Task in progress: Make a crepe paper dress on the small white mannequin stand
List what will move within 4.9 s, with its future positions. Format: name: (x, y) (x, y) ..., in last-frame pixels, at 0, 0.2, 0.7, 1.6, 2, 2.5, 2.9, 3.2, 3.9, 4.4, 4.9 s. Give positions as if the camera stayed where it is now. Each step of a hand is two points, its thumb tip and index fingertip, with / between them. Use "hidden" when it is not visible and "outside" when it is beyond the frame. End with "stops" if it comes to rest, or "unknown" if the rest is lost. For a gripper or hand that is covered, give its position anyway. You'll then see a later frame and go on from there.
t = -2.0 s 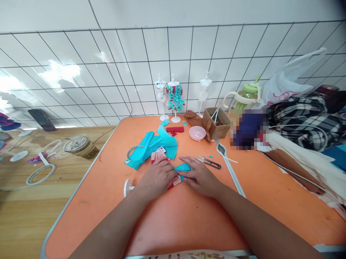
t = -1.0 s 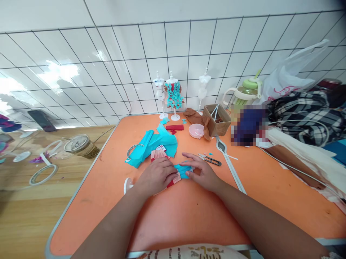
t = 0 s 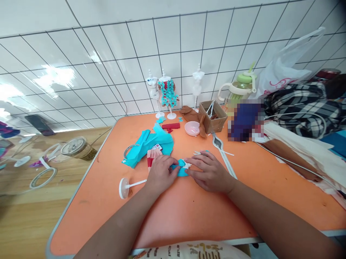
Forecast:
left hand: (179, 166)/(178, 166) (179, 169)/(180, 169) (179, 169)/(180, 172) (181, 171)/(179, 168) (182, 171)/(180, 164) (182, 170)/(180, 164) (183, 170)/(180, 164) (182, 171)/(180, 163) (183, 170)/(179, 154) stops
right hand: (196, 175)/(186, 175) (196, 172)/(187, 167) (187, 167)/(186, 156) (194, 175)/(185, 172) (194, 174)/(185, 172) (194, 173)/(185, 171) (195, 173)/(185, 171) (195, 174)/(187, 173) (193, 171)/(184, 171) (193, 171)/(184, 169) (197, 172)/(188, 171)

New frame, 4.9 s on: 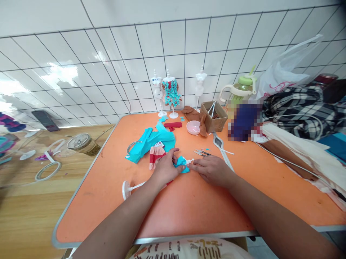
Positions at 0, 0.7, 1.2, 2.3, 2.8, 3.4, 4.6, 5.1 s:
small white mannequin stand with turquoise bodice and pink-red skirt: (179, 166) (178, 165) (178, 166) (181, 167) (181, 166) (172, 168) (175, 162) (182, 159)
left hand: (183, 166)/(180, 151) (184, 166)/(179, 155) (181, 166)/(180, 164) (180, 169)/(183, 167) (182, 167)/(183, 167) (158, 180)/(158, 169) (162, 154)/(173, 182) (173, 174)/(172, 168)
right hand: (197, 168)/(189, 167) (199, 165)/(189, 162) (188, 163)/(186, 163) (193, 172)/(188, 168) (190, 166)/(189, 153) (196, 158)/(195, 154) (196, 150)/(178, 149) (192, 147)/(189, 150)

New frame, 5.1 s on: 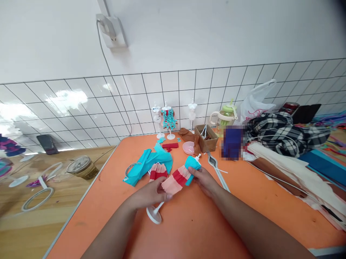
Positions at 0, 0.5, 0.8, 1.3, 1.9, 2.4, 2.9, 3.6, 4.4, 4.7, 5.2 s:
small white mannequin stand with turquoise bodice and pink-red skirt: (179, 179) (178, 183) (172, 172) (175, 176) (172, 172) stops
thin white tape strip: (223, 170) (223, 170) (221, 170) (221, 170) (221, 171) (215, 166) (203, 173) (180, 186) (189, 170) (213, 169) (218, 170)
left hand: (171, 196)/(170, 190) (162, 202)/(160, 201) (167, 194)/(163, 196) (170, 197)/(164, 199) (161, 177)/(154, 186) (162, 173)/(160, 180) (178, 194)/(181, 195) (175, 190)/(178, 191) (160, 172)/(161, 174) (158, 171)/(158, 170) (164, 175)/(164, 169)
right hand: (189, 168)/(187, 171) (215, 173)/(216, 175) (220, 171)/(223, 174) (222, 168)/(227, 172) (226, 173)/(226, 172) (218, 169)/(218, 172) (191, 190)/(191, 193) (186, 187)/(182, 175) (198, 171)/(191, 173) (214, 166)/(209, 159) (220, 170)/(216, 165)

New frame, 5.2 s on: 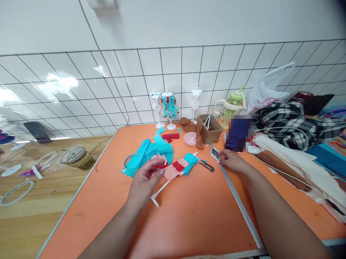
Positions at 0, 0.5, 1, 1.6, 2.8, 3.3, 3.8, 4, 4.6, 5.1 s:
left hand: (165, 169)/(164, 162) (168, 171)/(166, 164) (175, 184)/(181, 171) (182, 180)/(184, 181) (175, 182)/(182, 179) (178, 182)/(184, 184) (179, 182)/(185, 181) (180, 182)/(185, 181) stops
right hand: (221, 161)/(218, 157) (220, 158)/(221, 151) (191, 175)/(182, 175) (193, 171)/(192, 172) (184, 183)/(178, 179) (185, 180)/(180, 179) (184, 180)/(180, 179) (185, 181)/(180, 180) (185, 180)/(181, 179) (186, 180)/(183, 182)

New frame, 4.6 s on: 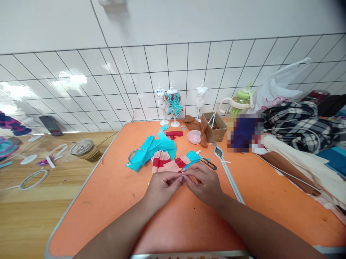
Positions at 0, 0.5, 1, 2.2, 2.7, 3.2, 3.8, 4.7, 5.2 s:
pleated pink crepe paper panel with red stripe: (161, 160) (161, 160) (161, 160) (161, 160) (161, 160) (162, 161) (157, 147) (180, 166) (178, 161)
left hand: (181, 179)/(187, 180) (183, 179)/(187, 177) (185, 183)/(187, 182) (175, 175)/(177, 175) (179, 178)/(182, 180) (167, 156)/(168, 152) (157, 139)/(151, 132) (169, 148)/(169, 153) (173, 148)/(176, 151)
right hand: (187, 176)/(183, 175) (187, 176)/(184, 177) (197, 158)/(200, 161) (183, 163)/(178, 161) (180, 175)/(179, 174) (193, 165)/(192, 168) (198, 157)/(195, 139) (176, 154)/(195, 116) (180, 149)/(177, 152)

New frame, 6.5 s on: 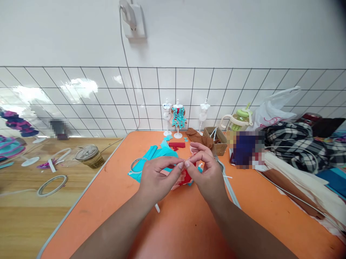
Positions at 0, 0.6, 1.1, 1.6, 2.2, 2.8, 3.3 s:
pleated pink crepe paper panel with red stripe: (184, 176) (181, 216) (188, 222) (190, 221) (194, 190) (192, 189) (189, 189)
left hand: (181, 164)/(186, 165) (186, 178)/(188, 180) (186, 186)/(187, 188) (185, 187)/(189, 187) (201, 196)/(201, 181) (195, 178)/(194, 182) (192, 177)/(193, 182)
right hand: (186, 162)/(188, 166) (191, 178)/(186, 172) (187, 185)/(184, 179) (186, 185)/(184, 185) (204, 183)/(202, 186) (198, 178)/(195, 175) (196, 179)/(194, 174)

